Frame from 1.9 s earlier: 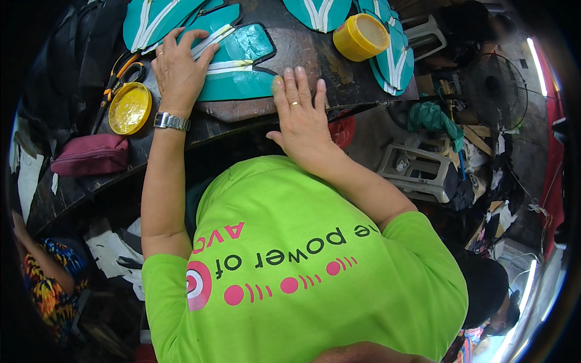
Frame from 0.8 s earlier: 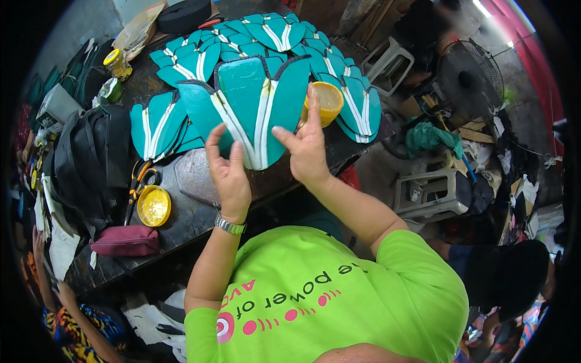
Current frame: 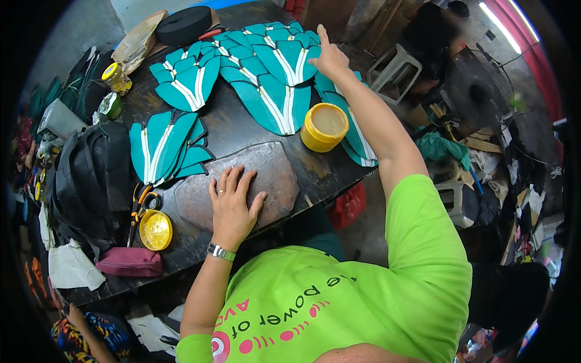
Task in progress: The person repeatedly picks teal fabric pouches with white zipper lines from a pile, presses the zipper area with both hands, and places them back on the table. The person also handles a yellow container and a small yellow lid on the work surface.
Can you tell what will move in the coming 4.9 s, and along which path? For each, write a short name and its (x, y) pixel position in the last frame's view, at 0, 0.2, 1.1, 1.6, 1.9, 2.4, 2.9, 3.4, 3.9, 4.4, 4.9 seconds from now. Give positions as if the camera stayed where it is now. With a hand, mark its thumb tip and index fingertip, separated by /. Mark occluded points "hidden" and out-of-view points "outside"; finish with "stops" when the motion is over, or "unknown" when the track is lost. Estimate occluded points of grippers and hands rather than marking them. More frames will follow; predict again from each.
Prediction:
teal fabric pouch with white zippers: (289, 60) (284, 81) stops
teal fabric pouch with white zippers: (160, 145) (160, 145) (164, 134) (163, 136) (193, 151) (221, 193) (224, 187) (226, 196) (227, 196) (229, 195) (230, 200)
left hand: (261, 195)/(251, 173) (261, 194)/(251, 171) (178, 145)/(158, 137) (174, 143)/(165, 134) (170, 176)/(178, 158) (211, 217)/(216, 201) (216, 199)/(210, 164) (219, 195)/(214, 170) (222, 197)/(215, 170) (224, 197)/(215, 169) (228, 202)/(216, 174)
right hand: (309, 56)/(323, 29) (318, 58)/(320, 68) (338, 152)/(348, 139) (311, 177)/(322, 169) (327, 160)/(315, 157) (249, 183)/(237, 171) (239, 195)/(223, 162) (259, 198)/(245, 172) (271, 217)/(251, 200) (276, 221)/(257, 198) (271, 212)/(254, 196)

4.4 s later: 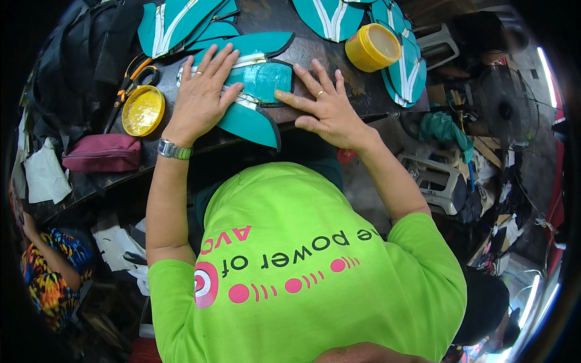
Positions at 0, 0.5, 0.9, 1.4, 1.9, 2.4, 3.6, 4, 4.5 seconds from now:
teal fabric pouch with white zippers: (247, 82) (247, 86) (248, 91) (248, 91) (248, 90) (251, 72) (252, 69) (252, 66) (252, 64)
left hand: (237, 85)/(237, 51) (241, 91)/(238, 56) (243, 95)/(240, 60) (245, 95)/(241, 61) (240, 86)/(236, 56) (241, 66)/(239, 37) (240, 65)/(232, 39) (243, 60)/(233, 35) (235, 61)/(232, 35)
right hand: (292, 125)/(278, 94) (296, 111)/(276, 90) (272, 76)/(292, 36) (269, 81)/(285, 39) (276, 81)/(267, 55) (297, 101)/(300, 65) (387, 37)/(388, 33) (378, 62)/(391, 56) (259, 121)/(252, 79)

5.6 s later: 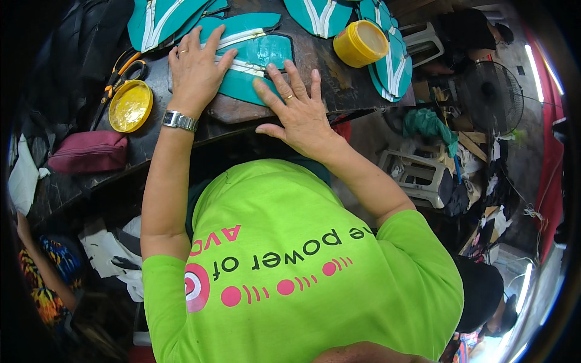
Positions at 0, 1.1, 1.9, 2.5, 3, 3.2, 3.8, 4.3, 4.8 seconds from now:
teal fabric pouch with white zippers: (243, 56) (243, 54) (246, 57) (245, 55) (244, 62) (241, 54) outside (356, 8) (356, 8)
left hand: (231, 52)/(221, 26) (232, 53)/(221, 27) (231, 54)/(222, 28) (231, 55)/(221, 29) (228, 62)/(208, 34) (212, 50)/(196, 39) outside (321, 16)/(311, 10) (183, 34)/(161, 19)
right hand: (259, 133)/(254, 88) (255, 135)/(252, 87) (284, 100)/(295, 62) (277, 80)/(294, 43) (281, 79)/(289, 46) (304, 71)/(302, 47) (307, 60)/(344, 37) stops

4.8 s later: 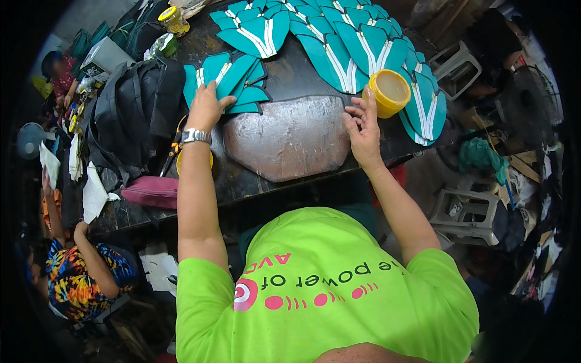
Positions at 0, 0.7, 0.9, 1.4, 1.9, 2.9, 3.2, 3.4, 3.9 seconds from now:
teal fabric pouch with white zippers: (218, 80) (286, 146) (286, 146) (285, 140) stops
left hand: (233, 99)/(212, 85) (244, 151)/(261, 143) (274, 149)/(285, 132) (280, 134)/(287, 110) (278, 134)/(284, 111) unknown
right hand: (341, 117)/(367, 87) (390, 79)/(398, 72) (394, 87)/(410, 92) (301, 160)/(303, 120) (299, 184)/(289, 153) (324, 163)/(322, 129) (318, 191)/(317, 149) (323, 170)/(322, 131) (322, 195)/(310, 163)

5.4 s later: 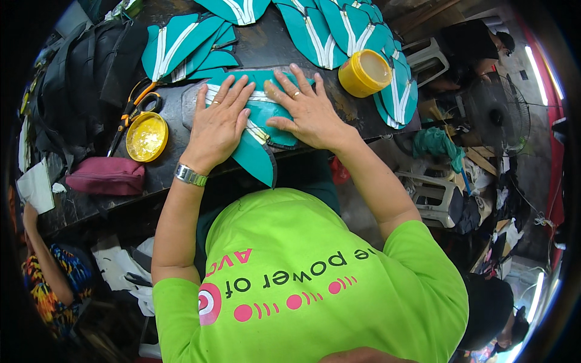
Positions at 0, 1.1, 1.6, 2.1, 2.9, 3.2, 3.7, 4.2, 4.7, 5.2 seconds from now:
teal fabric pouch with white zippers: (256, 114) (264, 93) (266, 89) (244, 85) (245, 85) (245, 85) (246, 84) (246, 82) (246, 86) (247, 87)
left hand: (246, 111)/(251, 84) (265, 95)/(260, 55) (257, 77)/(264, 37) (235, 73)/(231, 48) (236, 72)/(231, 49) (236, 73)/(230, 49) (236, 74)/(230, 49) (236, 76)/(230, 51) (238, 79)/(233, 53) unknown
right hand: (268, 123)/(268, 86) (272, 157)/(272, 109) (268, 156)/(269, 107) (266, 152)/(250, 123) (288, 158)/(272, 134) (286, 149)/(275, 121) (252, 170)/(264, 113) (241, 157)/(244, 101) (278, 116)/(275, 86) (282, 105)/(292, 69)

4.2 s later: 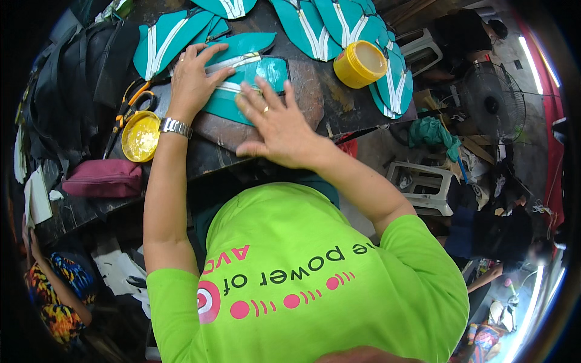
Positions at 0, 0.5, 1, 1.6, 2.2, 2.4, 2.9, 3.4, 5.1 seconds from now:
teal fabric pouch with white zippers: (241, 76) (241, 81) (242, 82) (239, 83) outside outside outside outside hidden
teal fabric pouch with white zippers: (164, 42) (164, 42) (164, 42) (164, 42) (164, 42) (164, 42) (176, 32) (185, 33) (247, 103)
right hand: (238, 152)/(239, 96) (274, 110)/(270, 80) (278, 98)/(287, 62) (298, 111)/(297, 87) (311, 103)/(328, 73) (310, 104)/(327, 75) (313, 102)/(327, 75) (351, 85)/(342, 78) (268, 144)/(252, 111)

